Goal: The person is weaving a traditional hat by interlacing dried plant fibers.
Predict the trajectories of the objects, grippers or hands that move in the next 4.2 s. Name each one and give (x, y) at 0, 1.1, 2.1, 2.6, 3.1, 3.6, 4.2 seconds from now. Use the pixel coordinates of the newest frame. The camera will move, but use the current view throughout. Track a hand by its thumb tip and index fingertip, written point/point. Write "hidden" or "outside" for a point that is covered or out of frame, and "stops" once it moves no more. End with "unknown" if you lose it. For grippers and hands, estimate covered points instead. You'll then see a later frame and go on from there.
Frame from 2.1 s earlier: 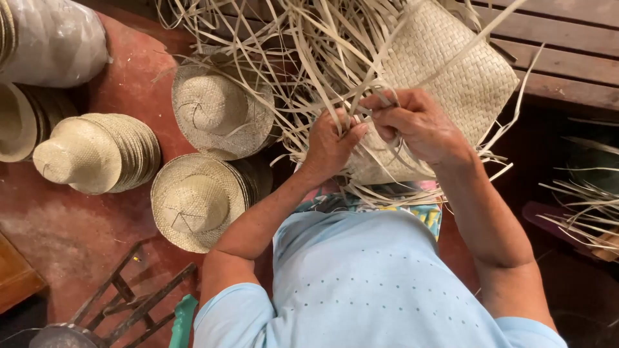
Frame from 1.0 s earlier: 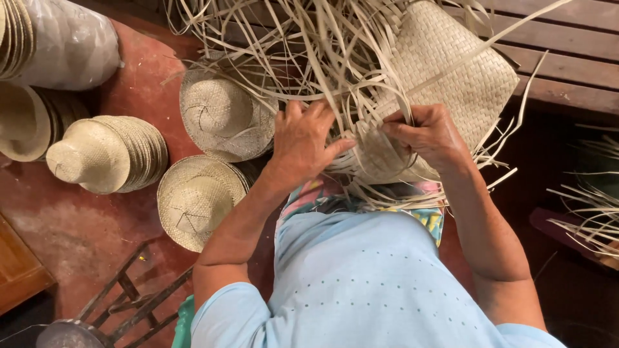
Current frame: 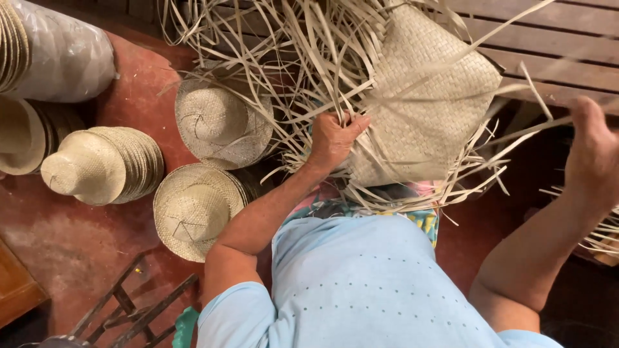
left hand: (369, 119)/(352, 137) (380, 116)/(365, 141) (380, 124)/(357, 141) (371, 119)/(361, 141) (367, 109)/(359, 140) (353, 108)/(345, 133) (325, 147)/(322, 152)

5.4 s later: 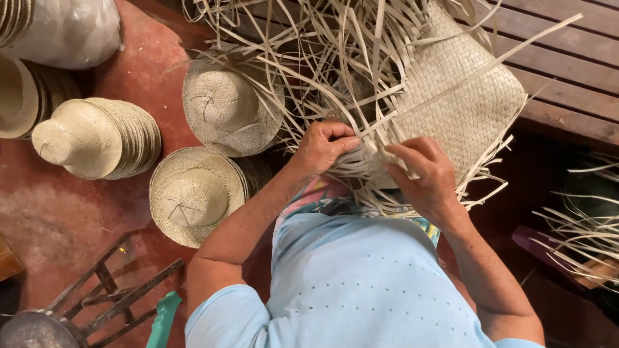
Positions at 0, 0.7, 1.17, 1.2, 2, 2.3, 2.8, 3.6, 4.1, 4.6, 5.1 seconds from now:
left hand: (364, 143)/(360, 142) (347, 121)/(339, 115) (358, 144)/(354, 127) (356, 143)/(355, 127) (356, 143)/(363, 134) (365, 144)/(369, 140) (366, 139)/(368, 141) (360, 140)/(363, 138) (362, 148)/(361, 141) stops
right hand: (386, 160)/(389, 149) (397, 154)/(398, 150) (395, 156)/(396, 150) (394, 156)/(395, 150) (371, 153)/(378, 145) (370, 152)/(375, 145) (371, 154)/(376, 146) (367, 154)/(372, 147) (365, 154)/(370, 146) (377, 153)/(378, 147) (386, 152)/(381, 143)

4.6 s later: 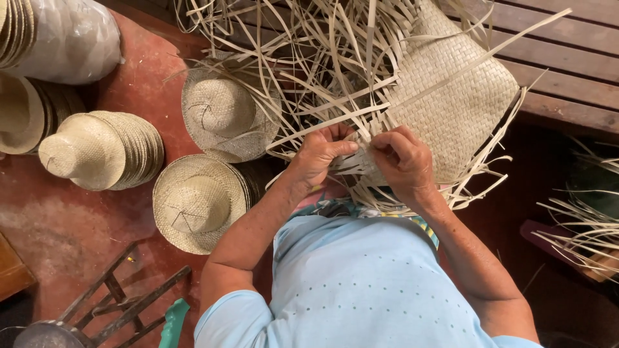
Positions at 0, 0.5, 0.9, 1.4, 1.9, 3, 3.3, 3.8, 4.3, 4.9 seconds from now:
left hand: (358, 146)/(356, 137) (358, 145)/(356, 136) (359, 148)/(356, 139) (355, 147)/(352, 135) (360, 146)/(356, 137) (364, 148)/(357, 142) (364, 147)/(357, 143) (359, 143)/(354, 141) (355, 131)/(355, 139) (355, 129)/(355, 132)
right hand: (373, 151)/(375, 144) (382, 149)/(377, 140) (364, 164)/(368, 157) (496, 202)/(485, 197) unknown

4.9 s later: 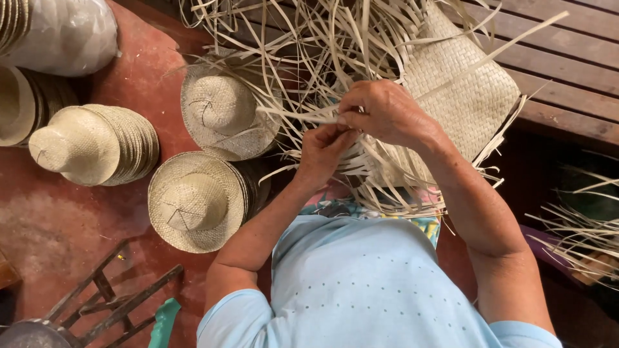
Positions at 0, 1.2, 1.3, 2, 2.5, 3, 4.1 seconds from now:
left hand: (359, 131)/(359, 134) (351, 109)/(342, 122) (317, 85)/(320, 99) (347, 120)/(348, 138) (351, 135)/(356, 138) (362, 134)/(361, 136) (354, 131)/(357, 133)
right hand: (344, 114)/(343, 116) (397, 165)/(391, 154) (397, 165)/(391, 154) (393, 165)/(390, 156) (399, 155)/(404, 141) (394, 144)/(392, 135) (360, 176)/(358, 168)

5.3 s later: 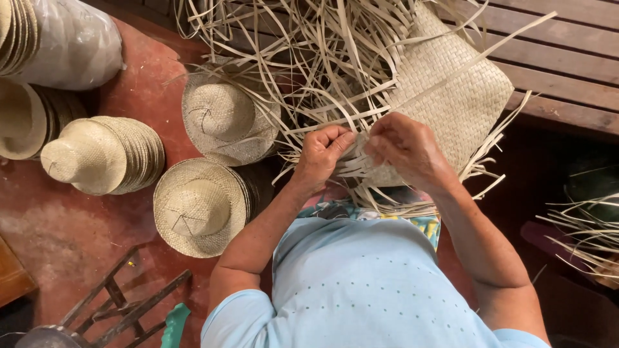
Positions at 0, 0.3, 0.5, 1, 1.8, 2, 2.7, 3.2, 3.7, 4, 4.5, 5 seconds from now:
left hand: (356, 132)/(358, 142) (353, 134)/(354, 140) (349, 136)/(349, 136) (366, 128)/(373, 121) (360, 113)/(360, 114) (368, 129)/(366, 132) (328, 108)/(324, 109) (343, 117)/(339, 112) (349, 111)/(344, 111) (348, 114)/(344, 114) (356, 118)/(350, 116) (358, 121)/(349, 117)
right hand: (376, 140)/(370, 129) (407, 147)/(401, 126) (478, 162)/(471, 133) (370, 149)/(373, 132) (388, 146)/(387, 143) (376, 142)/(375, 138) (367, 134)/(355, 127) (363, 134)/(362, 133) (367, 137)/(365, 131) (367, 136)/(365, 130) (367, 134)/(364, 128) (378, 141)/(376, 130)

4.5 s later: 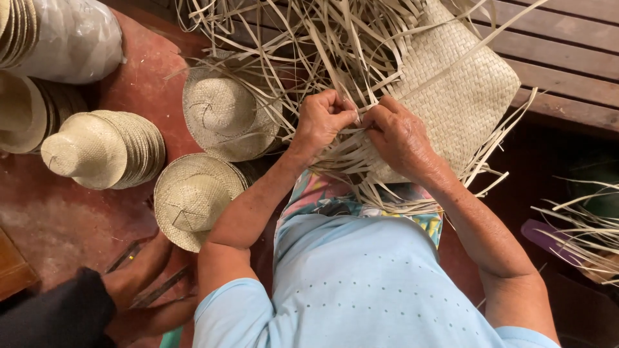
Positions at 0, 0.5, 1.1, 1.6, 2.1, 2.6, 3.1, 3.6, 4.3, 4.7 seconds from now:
left hand: (360, 115)/(354, 113) (362, 118)/(353, 114) (356, 122)/(349, 126) (365, 131)/(358, 132) (358, 136)/(355, 137) (358, 137)/(357, 136) (356, 137)/(354, 132) (356, 133)/(358, 136) (354, 138)/(358, 135) (351, 136)/(356, 132)
right hand: (370, 131)/(368, 125) (382, 138)/(380, 127) (366, 141)/(368, 138) (370, 139)/(371, 139) (520, 206)/(523, 204) (369, 140)/(373, 138) (444, 215)/(442, 207) (405, 162)/(406, 156) (388, 146)/(390, 146) (411, 105)/(406, 99)

